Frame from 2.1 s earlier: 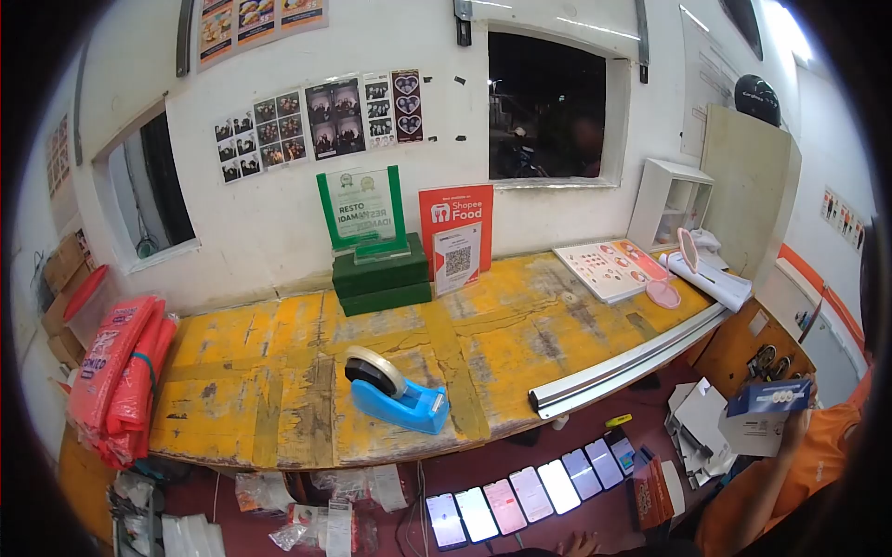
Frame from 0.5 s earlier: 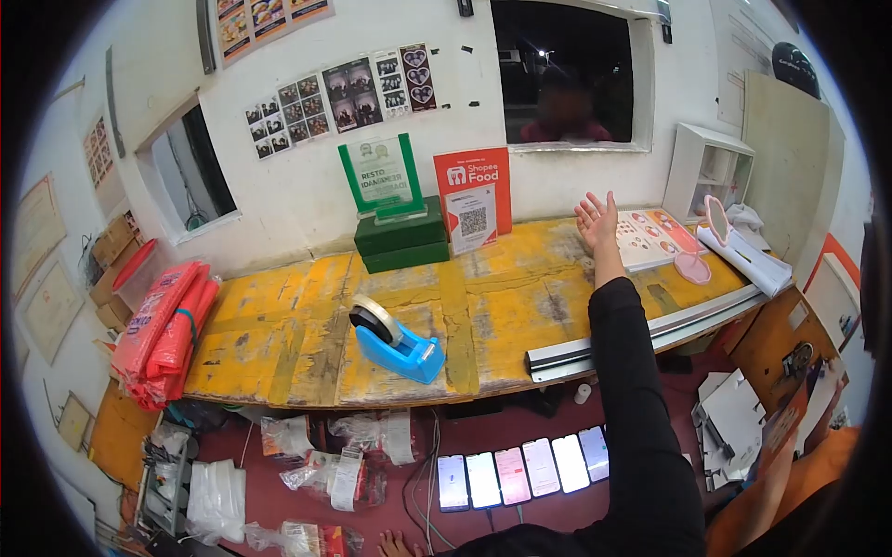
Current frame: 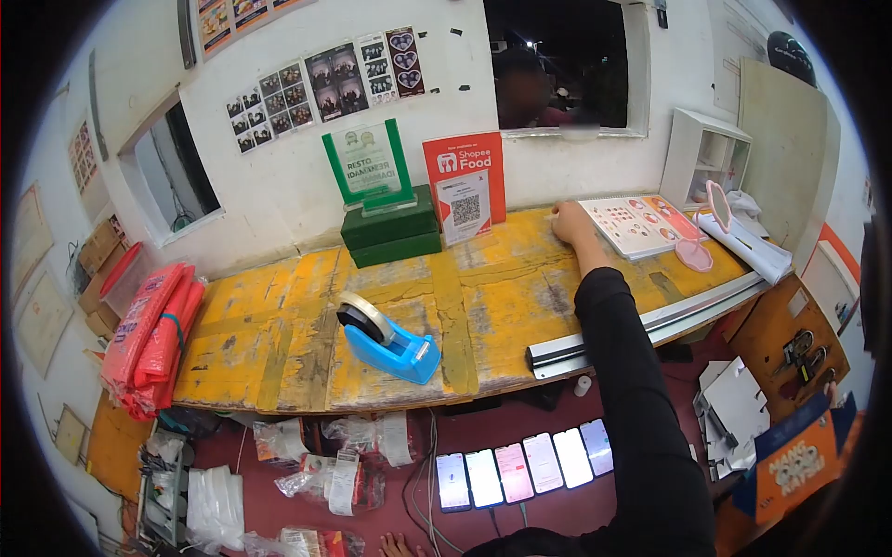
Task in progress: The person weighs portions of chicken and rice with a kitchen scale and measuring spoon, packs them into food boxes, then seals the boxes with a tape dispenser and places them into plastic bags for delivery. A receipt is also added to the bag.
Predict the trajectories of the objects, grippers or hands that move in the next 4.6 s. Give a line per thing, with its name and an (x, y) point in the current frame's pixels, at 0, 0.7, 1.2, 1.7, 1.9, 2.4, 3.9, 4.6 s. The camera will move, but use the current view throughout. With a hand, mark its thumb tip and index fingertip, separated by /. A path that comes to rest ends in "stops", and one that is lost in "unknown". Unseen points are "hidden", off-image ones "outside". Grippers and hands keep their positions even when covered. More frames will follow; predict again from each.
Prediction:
white paper receipt: hidden hidden (581, 112) (523, 327) outside outside (302, 544) (302, 550)
left hand: (418, 537)/(399, 524) (417, 535)/(398, 523) (417, 547)/(397, 536) (412, 545)/(379, 536) outside/(348, 539) (252, 532)/(239, 511) outside/(279, 526) outside/(298, 541)
right hand: (556, 219)/(556, 204) (541, 185)/(547, 192) (572, 152)/(573, 134) (506, 335)/(529, 324) outside (299, 546)/(306, 539) (315, 554)/(325, 551) (400, 326)/(406, 325)

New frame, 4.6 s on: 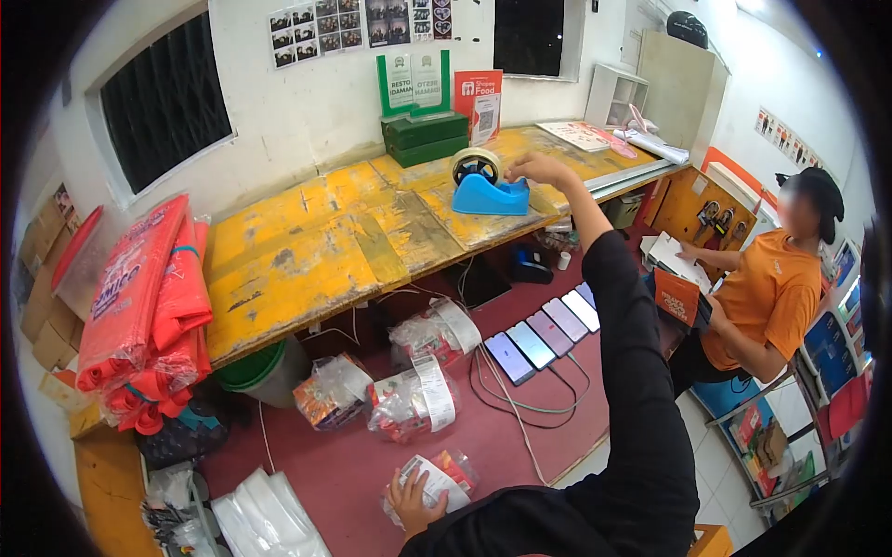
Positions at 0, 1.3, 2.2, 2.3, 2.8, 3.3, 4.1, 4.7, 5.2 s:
white paper receipt: (436, 485) (441, 487) (448, 490) (446, 490) (435, 499) (437, 496) (435, 485) (463, 511) (556, 263)
clear plastic bag with food boxes: (435, 486) (435, 486) (435, 486) (435, 486) (435, 486) (435, 486) (428, 486) (447, 502) (664, 223)
left hand: (445, 493)/(427, 477) (445, 491)/(429, 477) (438, 488)/(423, 472) (435, 487)/(419, 474) (430, 485)/(378, 473) (430, 488)/(392, 480) (431, 488)/(407, 485) (445, 488)/(430, 475) (618, 340)/(588, 295)
right hand: (510, 171)/(506, 174) (533, 194)/(544, 196) (552, 213)/(557, 216) (505, 321)/(526, 325) (411, 483)/(430, 472) (416, 476)/(434, 466) (438, 461)/(447, 445) (433, 485)/(429, 475) (655, 159)/(649, 154)

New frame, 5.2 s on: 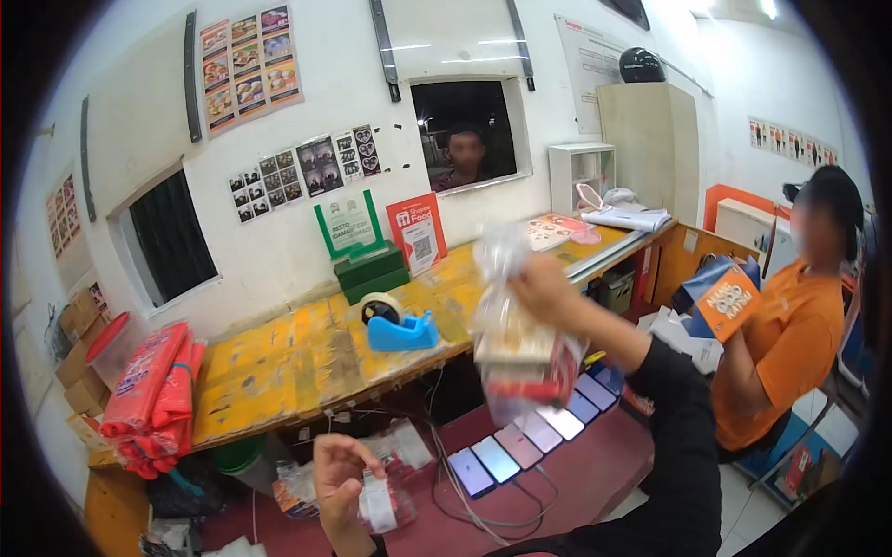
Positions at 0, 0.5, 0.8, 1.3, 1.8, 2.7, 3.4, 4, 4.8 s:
white paper receipt: (467, 389) (524, 230) hidden hidden hidden hidden hidden hidden hidden
clear plastic bag with food boxes: (524, 348) (501, 217) (503, 222) hidden hidden hidden hidden hidden hidden
left hand: (362, 485)/(347, 443) outside outside unknown
right hand: (505, 274)/(503, 269) (506, 190)/(509, 192) (502, 186)/(503, 183) outside unknown

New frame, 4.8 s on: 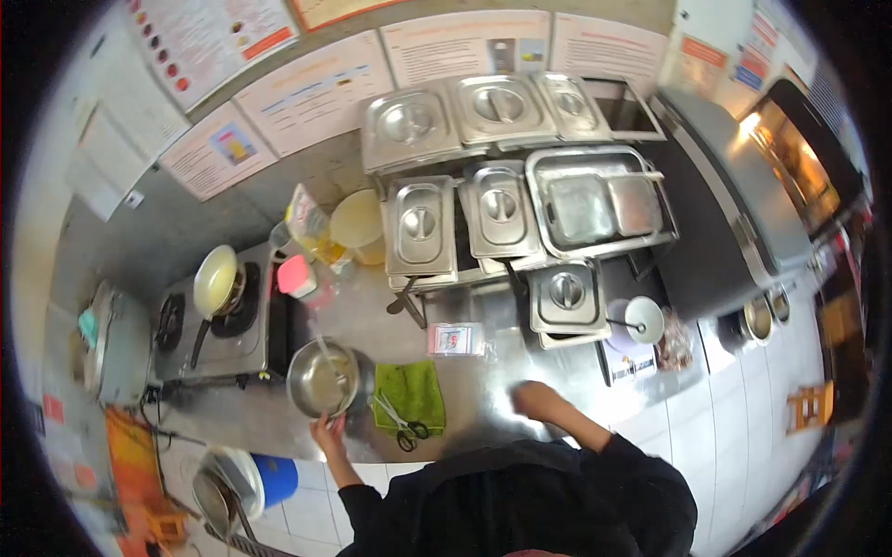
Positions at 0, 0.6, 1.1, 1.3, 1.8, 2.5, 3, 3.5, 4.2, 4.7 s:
square steel pan with lid: (567, 297) (567, 297) (563, 293) (573, 314) (611, 352) (681, 96) (629, 85) (620, 104) (621, 100) (688, 74)
left hand: (323, 412)/(316, 413) (303, 421)/(299, 423) (533, 297)/(525, 295) (555, 335)/(547, 329) (588, 375)/(580, 369) (656, 92)/(645, 94) (615, 84)/(599, 86) (608, 107)/(593, 109) (598, 87)/(588, 99) (678, 51)/(671, 59)
right hand: (518, 405)/(520, 403) (496, 387)/(491, 374) (593, 299)/(596, 300) (600, 318)/(599, 309) (650, 352)/(637, 330) (717, 102)/(716, 106) (654, 86)/(659, 86) (646, 108)/(647, 109) (649, 99)/(650, 100) (717, 72)/(718, 75)

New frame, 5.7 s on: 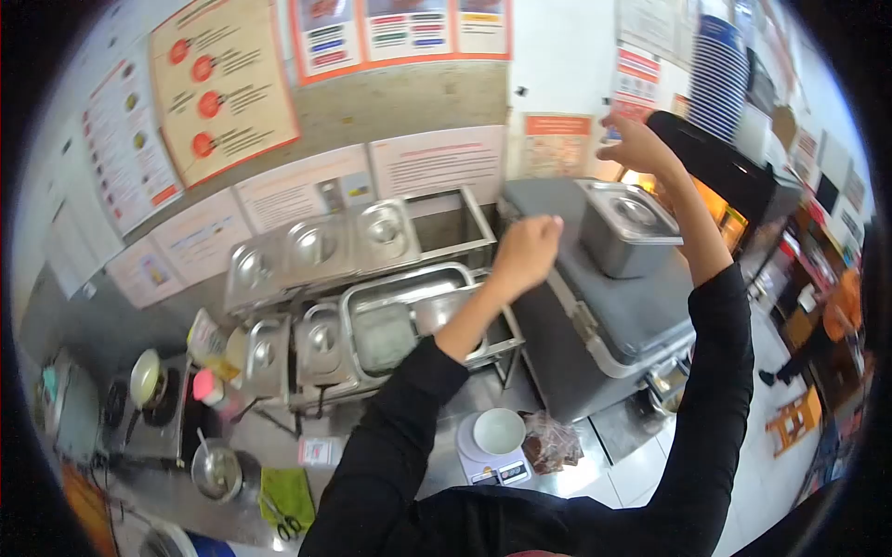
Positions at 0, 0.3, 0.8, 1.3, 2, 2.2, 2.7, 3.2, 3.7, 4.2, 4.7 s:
narrow steel pan with lid: (386, 234) (386, 234) (387, 232) (398, 207) (429, 448) (424, 482) (390, 446) (346, 423) (316, 419) stops
left hand: (559, 219)/(545, 238) (464, 388)/(463, 399) (298, 531)/(312, 537) (301, 495)/(313, 501) (310, 493)/(314, 498) (332, 480)/(323, 461) (338, 520)/(333, 503) (338, 511)/(324, 486) (353, 521)/(344, 498) (468, 433)/(483, 408) (614, 201)/(614, 208)
right hand: (600, 150)/(606, 125) (404, 215)/(428, 227) (398, 212)/(410, 225) (410, 180)/(417, 195) (440, 409)/(438, 419) (433, 455)/(437, 463) (407, 436)/(417, 436) (359, 431)/(363, 432) (324, 422)/(327, 428) (648, 256)/(657, 264) (688, 212)/(685, 240)

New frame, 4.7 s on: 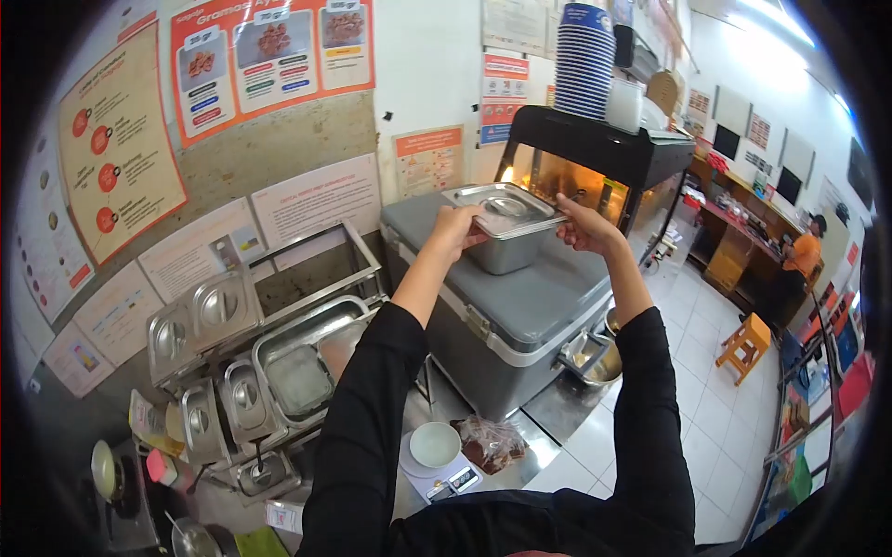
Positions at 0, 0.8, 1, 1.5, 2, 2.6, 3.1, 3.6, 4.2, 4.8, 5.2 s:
square steel pan with lid: (505, 221) (327, 236) (300, 247) (300, 272) (300, 268) (304, 279) stops
green cloth: (261, 546) (261, 546) (261, 546) (261, 546) (261, 546) (261, 551) (273, 555) (287, 555) (328, 527) (375, 491) (376, 486)
black-handled scissors: outside outside outside outside outside outside hidden hidden hidden (326, 499) (332, 507)
small clear plastic packet with label: (284, 517) (284, 517) (284, 517) (284, 517) (284, 517) (284, 517) (282, 515) (294, 523) (386, 422) stops
left hand: (482, 203)/(485, 209) (294, 233)/(298, 236) (273, 250)/(274, 254) (282, 283)/(272, 286) (278, 275)/(259, 269) outside/(244, 556) outside outside unknown
right hand: (561, 194)/(564, 222) (366, 209)/(369, 222) (333, 229)/(340, 242) (330, 264)/(340, 274) (330, 263)/(341, 269) (308, 336)/(299, 311) (301, 548)/(288, 536) (312, 531)/(302, 520) (391, 427)/(393, 424) (427, 508)/(420, 498) (423, 495)/(414, 479)

